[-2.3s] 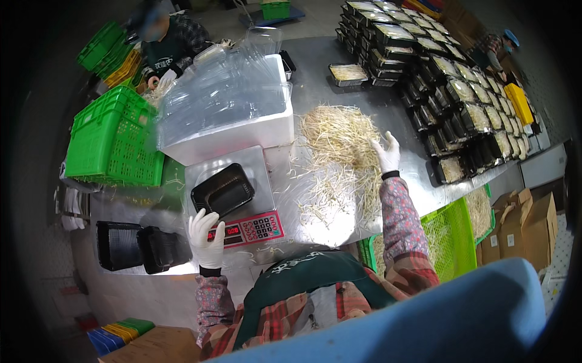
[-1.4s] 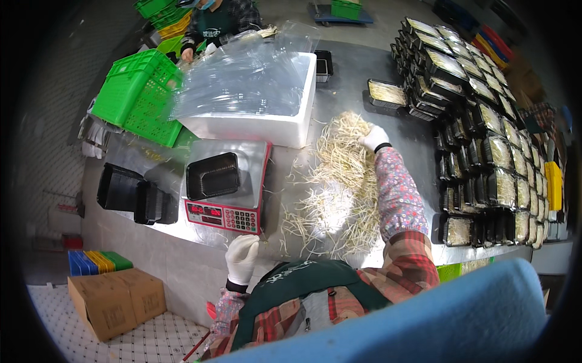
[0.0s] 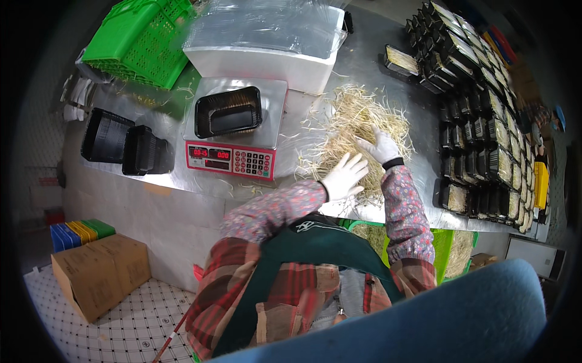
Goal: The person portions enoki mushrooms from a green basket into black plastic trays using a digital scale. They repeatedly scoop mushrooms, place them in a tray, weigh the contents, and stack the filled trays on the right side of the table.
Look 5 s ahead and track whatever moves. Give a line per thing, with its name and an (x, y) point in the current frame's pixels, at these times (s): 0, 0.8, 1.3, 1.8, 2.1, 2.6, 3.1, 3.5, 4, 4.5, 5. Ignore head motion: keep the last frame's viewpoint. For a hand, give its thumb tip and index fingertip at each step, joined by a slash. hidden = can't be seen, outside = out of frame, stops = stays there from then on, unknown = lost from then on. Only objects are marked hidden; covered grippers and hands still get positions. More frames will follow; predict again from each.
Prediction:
loose pile of enoki mushrooms: (359, 132) (356, 133) (363, 141) (367, 134) (370, 128) (374, 129) (374, 129) (357, 121) (362, 125) (366, 125) (374, 124)
small tuft of mushroom scraps: hidden (375, 141) (403, 242) hidden hidden hidden hidden hidden hidden hidden hidden
left hand: (361, 186)/(366, 168) (371, 185)/(372, 163) (348, 215)/(361, 202) (324, 157)/(327, 131) (326, 146)/(325, 122) (300, 167)/(300, 151) (313, 164)/(304, 154) (305, 171)/(299, 157) (300, 170)/(297, 157) stops
right hand: (355, 145)/(372, 125) (379, 136)/(379, 127) (406, 236)/(409, 229) (355, 180)/(371, 148) (375, 165)/(384, 149) (343, 164)/(351, 150) (349, 160)/(361, 139) (368, 117)/(374, 113) (396, 121)/(392, 122) (402, 122)/(408, 117) (361, 134)/(365, 120)

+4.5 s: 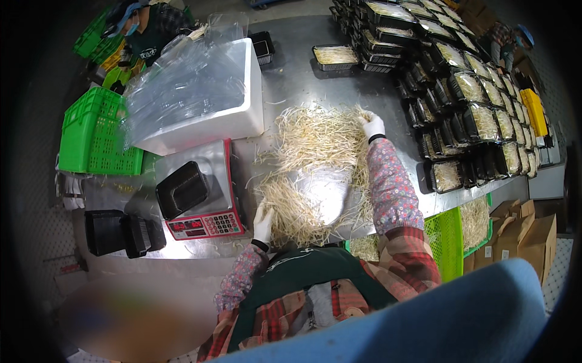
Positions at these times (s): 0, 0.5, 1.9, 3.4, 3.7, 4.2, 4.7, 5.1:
loose pile of enoki mushrooms: (323, 140) (327, 138) (331, 142) (324, 157) (319, 162) stops
left hand: (272, 210)/(266, 198) (271, 210)/(266, 199) (269, 208)/(265, 198) (274, 199)/(276, 194) (262, 204)/(265, 199) (260, 207)/(266, 202) (257, 204)/(264, 200) (285, 205)/(265, 188)
right hand: (357, 120)/(362, 112) (318, 153)/(318, 136) (364, 143)/(368, 134) (335, 184)/(334, 176) (345, 184)/(343, 177) (358, 178)/(356, 174) (353, 181)/(353, 179) (322, 200)/(343, 174)

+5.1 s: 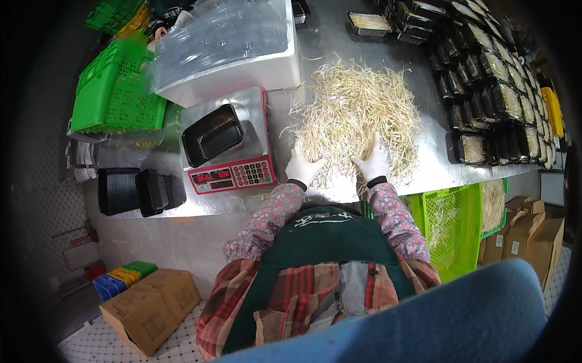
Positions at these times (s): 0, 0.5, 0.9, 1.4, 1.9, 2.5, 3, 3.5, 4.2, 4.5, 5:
loose pile of enoki mushrooms: (357, 116) (369, 106) (371, 102) (364, 96) (369, 92) (366, 88) (371, 91) (375, 95) (368, 99) (370, 101) (374, 98)
bunch of enoki mushrooms: hidden (329, 128) (329, 137) (331, 154) stops
left hand: (318, 158)/(299, 140) (304, 139)/(298, 128) (326, 140)/(318, 129) (316, 165)/(313, 153) (332, 115)/(327, 87) (332, 89)/(331, 78) (330, 116)/(333, 102) (336, 111)/(343, 101) (303, 166)/(297, 149) (302, 180)/(299, 167) (301, 188)/(300, 181)
right hand: (356, 157)/(378, 133) (351, 141)/(364, 118) (336, 140)/(335, 121) (371, 105)/(385, 84) (396, 104)/(400, 94) (379, 104)/(376, 90) (377, 126)/(374, 103) (390, 115)/(392, 102) (380, 111)/(383, 96) (353, 132)/(357, 105) (345, 126)/(340, 105)

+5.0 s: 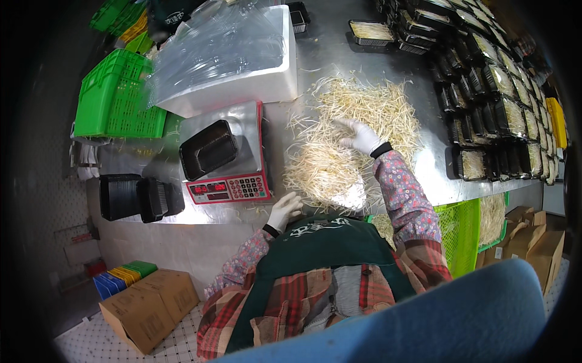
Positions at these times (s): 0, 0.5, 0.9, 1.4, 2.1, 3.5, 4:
loose pile of enoki mushrooms: (371, 113) (366, 110) (374, 114) (374, 114) (374, 114) (385, 120) (384, 118)
bunch of enoki mushrooms: (323, 170) (323, 170) (326, 153) (372, 148) (319, 163) stops
left hand: (296, 201)/(295, 193) (294, 206)/(295, 199) (327, 158)/(324, 156) (357, 146)/(356, 137) (292, 170)/(289, 164) (294, 176)/(289, 166) (291, 178)/(286, 168)
right hand: (341, 141)/(336, 119) (344, 122)/(343, 116) (339, 151)/(344, 139) (381, 145)/(382, 138) (364, 150)/(371, 141) (423, 135)/(426, 129) (417, 135)/(421, 128)

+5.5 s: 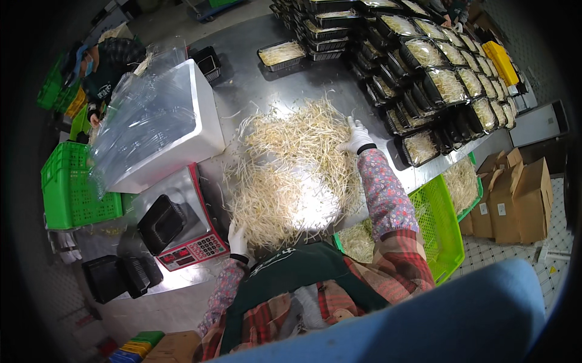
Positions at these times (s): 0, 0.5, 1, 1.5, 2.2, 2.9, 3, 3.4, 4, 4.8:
bunch of enoki mushrooms: (266, 204) (266, 204) (266, 204) (266, 204) (266, 204) (267, 210) (266, 208) (264, 192) (270, 202) (274, 218)
left hand: (244, 224)/(236, 216) (245, 228)/(242, 217) (245, 223)/(238, 214) (247, 226)/(240, 217) (249, 225)/(245, 216) (270, 250)/(264, 236) (277, 252)/(261, 225) (265, 211)/(249, 191) (269, 237)/(268, 214) (260, 211)/(261, 203)
right hand: (339, 147)/(351, 118) (324, 163)/(328, 133) (370, 182)/(372, 181) (353, 150)/(358, 146) (305, 168)/(312, 150) (289, 203)/(296, 163) (292, 232)/(278, 192) (284, 196)/(272, 169) (281, 193)/(277, 165) (316, 172)/(321, 163)

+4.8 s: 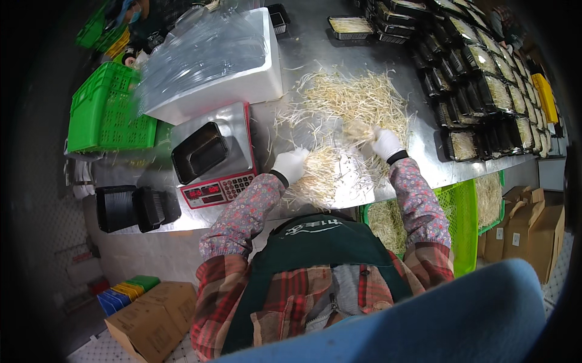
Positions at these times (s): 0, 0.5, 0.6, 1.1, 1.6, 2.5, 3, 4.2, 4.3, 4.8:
black plastic tray: (199, 152) (199, 152) (199, 152) (199, 152) (199, 152) (254, 130) (224, 148) (219, 152) stops
bunch of enoki mushrooms: (316, 174) (318, 165) (316, 168) (308, 163) (343, 140) (257, 140) (216, 161) (212, 158) (212, 158) (223, 149)
left hand: (303, 164)/(306, 157) (294, 194)/(283, 178) (297, 195)/(296, 191) (308, 178)/(312, 175) (177, 179)/(163, 179) (260, 137)/(245, 117) (223, 162)/(206, 144) (218, 160)/(188, 142) (217, 162)/(187, 144) (218, 154)/(214, 141)
right hand: (366, 139)/(372, 132) (335, 147)/(339, 121) (326, 149)/(335, 120) (320, 179)/(321, 143) (353, 139)/(347, 135) (268, 135)/(265, 111) (228, 165)/(213, 144) (218, 137)/(216, 130) (221, 138)/(218, 130) (246, 146)/(247, 139)

